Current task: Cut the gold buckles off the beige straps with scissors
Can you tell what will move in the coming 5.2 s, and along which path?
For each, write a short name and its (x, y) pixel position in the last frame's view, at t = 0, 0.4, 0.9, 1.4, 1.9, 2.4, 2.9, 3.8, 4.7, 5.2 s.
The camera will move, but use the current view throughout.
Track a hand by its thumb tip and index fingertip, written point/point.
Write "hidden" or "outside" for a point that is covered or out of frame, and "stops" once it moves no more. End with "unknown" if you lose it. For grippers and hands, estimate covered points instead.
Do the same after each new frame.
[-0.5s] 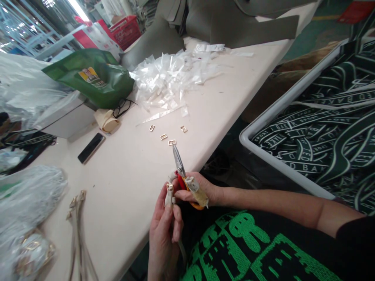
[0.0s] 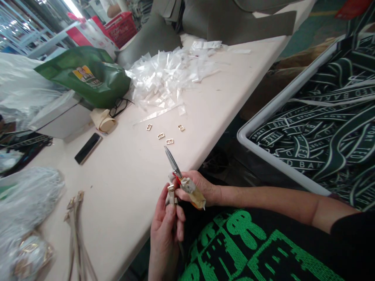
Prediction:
scissors with red and yellow handles: (182, 179) (177, 180) (185, 177) (183, 177) (178, 175) (176, 179) (182, 182) (185, 188) (187, 191) (184, 192)
beige strap: (176, 226) (170, 207) (174, 236) (173, 239) (173, 243) (175, 246) (177, 231) (182, 234) (180, 218) (181, 220)
gold buckle: (171, 188) (173, 190) (168, 194) (162, 198) (168, 201) (170, 204) (175, 211) (182, 217) (179, 209) (181, 210)
left hand: (174, 202)/(168, 186) (179, 202)/(167, 195) (166, 198)/(167, 196) (164, 198)/(164, 199) (168, 201)/(169, 199) (171, 202)/(172, 206) (175, 210)/(175, 212) (182, 214)/(181, 215) stops
right hand: (176, 195)/(175, 190) (176, 198)/(179, 192) (174, 196)/(178, 188) (177, 200)/(179, 196) (166, 199)/(170, 195) (170, 202)/(170, 202) (175, 207)/(177, 211) (183, 215)/(186, 214) (184, 212)/(184, 205) (183, 217)/(184, 207)

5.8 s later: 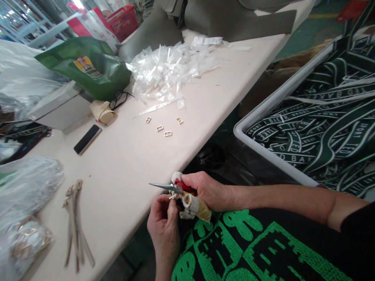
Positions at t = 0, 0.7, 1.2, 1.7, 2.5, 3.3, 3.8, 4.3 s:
scissors with red and yellow handles: (182, 192) (182, 182) (182, 176) (181, 182) (184, 178) (183, 182) (182, 186) (187, 174)
gold buckle: (173, 195) (173, 193) (172, 193) (171, 191) (178, 195) (176, 195) (179, 195) (183, 197)
left hand: (175, 198)/(173, 202) (180, 199)/(176, 201) (174, 197)/(171, 200) (177, 199)/(174, 199) (181, 198)/(179, 203) (182, 199)/(178, 202) (185, 201)/(181, 203) (182, 202)/(171, 196)
right hand: (176, 205)/(184, 198) (177, 204)/(179, 192) (178, 192)/(180, 185) (172, 199)/(176, 188) (182, 198)/(182, 188) (177, 203)/(181, 189) (179, 204)/(183, 192) (187, 196)/(186, 191)

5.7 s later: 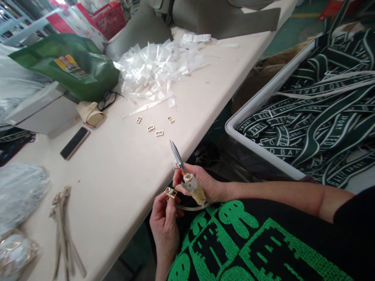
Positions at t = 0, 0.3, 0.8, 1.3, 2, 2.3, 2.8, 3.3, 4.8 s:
scissors with red and yellow handles: (185, 174) (183, 183) (183, 178) (183, 173) (185, 172) (184, 173) (186, 174) (188, 174) (183, 176)
beige strap: (191, 208) (183, 208) (192, 211) (189, 209) (189, 215) (189, 210) (188, 211) (188, 214) (189, 216)
gold buckle: (171, 193) (172, 193) (175, 195) (174, 195) (176, 195) (181, 196) (179, 197) (179, 198) (177, 199)
left hand: (172, 196)/(172, 195) (174, 197)/(174, 194) (177, 197)/(178, 195) (174, 198)/(174, 194) (174, 201)/(174, 197) (176, 203)/(180, 199) (177, 202)/(177, 197) (177, 202)/(177, 198) (174, 200)/(171, 198)
right hand: (175, 192)/(178, 182) (173, 199)/(176, 187) (175, 195)/(178, 185) (175, 193)/(178, 191) (178, 193)/(179, 189) (178, 192)/(182, 193) (181, 195)/(180, 194) (183, 196)/(182, 195) (182, 201)/(179, 195)

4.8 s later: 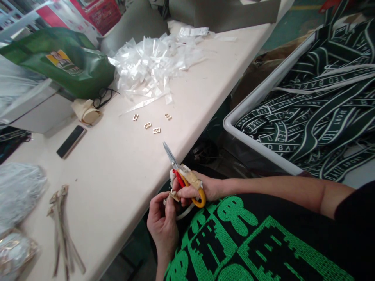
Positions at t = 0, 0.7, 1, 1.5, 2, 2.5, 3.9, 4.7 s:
scissors with red and yellow handles: (180, 173) (178, 169) (174, 172) (172, 168) (172, 183) (173, 182) (173, 182) (164, 174)
beige strap: (186, 212) (184, 210) (183, 206) (173, 206) (154, 202) (156, 202) (146, 212) (138, 213)
gold buckle: (175, 196) (167, 192) (169, 190) (156, 184) (141, 166) (142, 165) (146, 170) (142, 164)
left hand: (172, 197)/(169, 195) (170, 195)/(163, 195) (173, 196)/(167, 193) (154, 188)/(149, 187) (140, 169)/(130, 165) (140, 169)/(135, 170) (144, 176)/(141, 175) (142, 170)/(139, 170)
right hand: (179, 197)/(177, 192) (168, 191)/(174, 187) (166, 194)/(171, 186) (163, 189)/(168, 185) (164, 198)/(175, 204) (165, 195)/(176, 204) (164, 197)/(175, 197) (157, 183)/(167, 184)

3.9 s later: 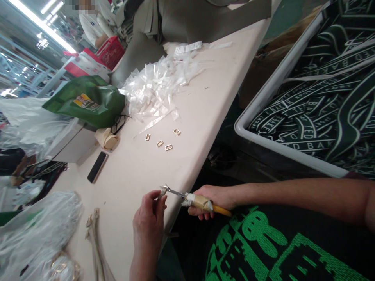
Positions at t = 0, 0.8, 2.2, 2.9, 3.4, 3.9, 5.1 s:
scissors with red and yellow handles: (192, 199) (182, 191) (231, 143) (219, 155) (183, 169) (198, 153) (229, 179)
beige strap: (171, 235) (163, 237) hidden hidden hidden hidden hidden
gold buckle: (165, 189) (160, 183) (169, 179) (165, 177) (180, 180) (179, 184) (154, 150)
left hand: (163, 197)/(160, 195) (160, 190)/(158, 190) (173, 183)/(164, 177) (164, 178)/(162, 178) (178, 181)/(173, 184) (177, 185)/(173, 187) (117, 194)/(118, 191)
right hand: (186, 217)/(197, 215) (176, 201)/(187, 202) (222, 152)/(224, 151) (210, 161)/(208, 159) (180, 176)/(183, 174) (190, 173)/(194, 169) (226, 184)/(222, 182)

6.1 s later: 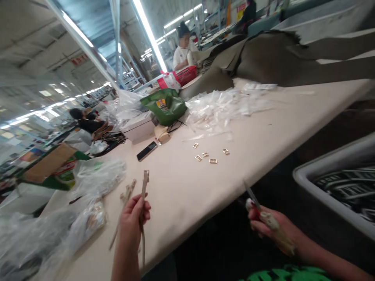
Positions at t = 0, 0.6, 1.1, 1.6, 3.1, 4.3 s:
scissors with red and yellow handles: (262, 215) (242, 196) (238, 208) (247, 205) (264, 236) (260, 242)
beige strap with gold buckle: (142, 211) (224, 239) (230, 242) (232, 242) (216, 238) (217, 237)
left hand: (146, 196)/(146, 196) (225, 247)/(222, 251) (233, 245)/(229, 250) (231, 250)/(231, 263) (216, 224)/(215, 237) (220, 231)/(221, 251)
right hand: (247, 221)/(248, 220) (236, 213)/(232, 213) (231, 226)/(233, 221) (238, 221)/(238, 220) (271, 254)/(269, 264) (272, 270)/(276, 267)

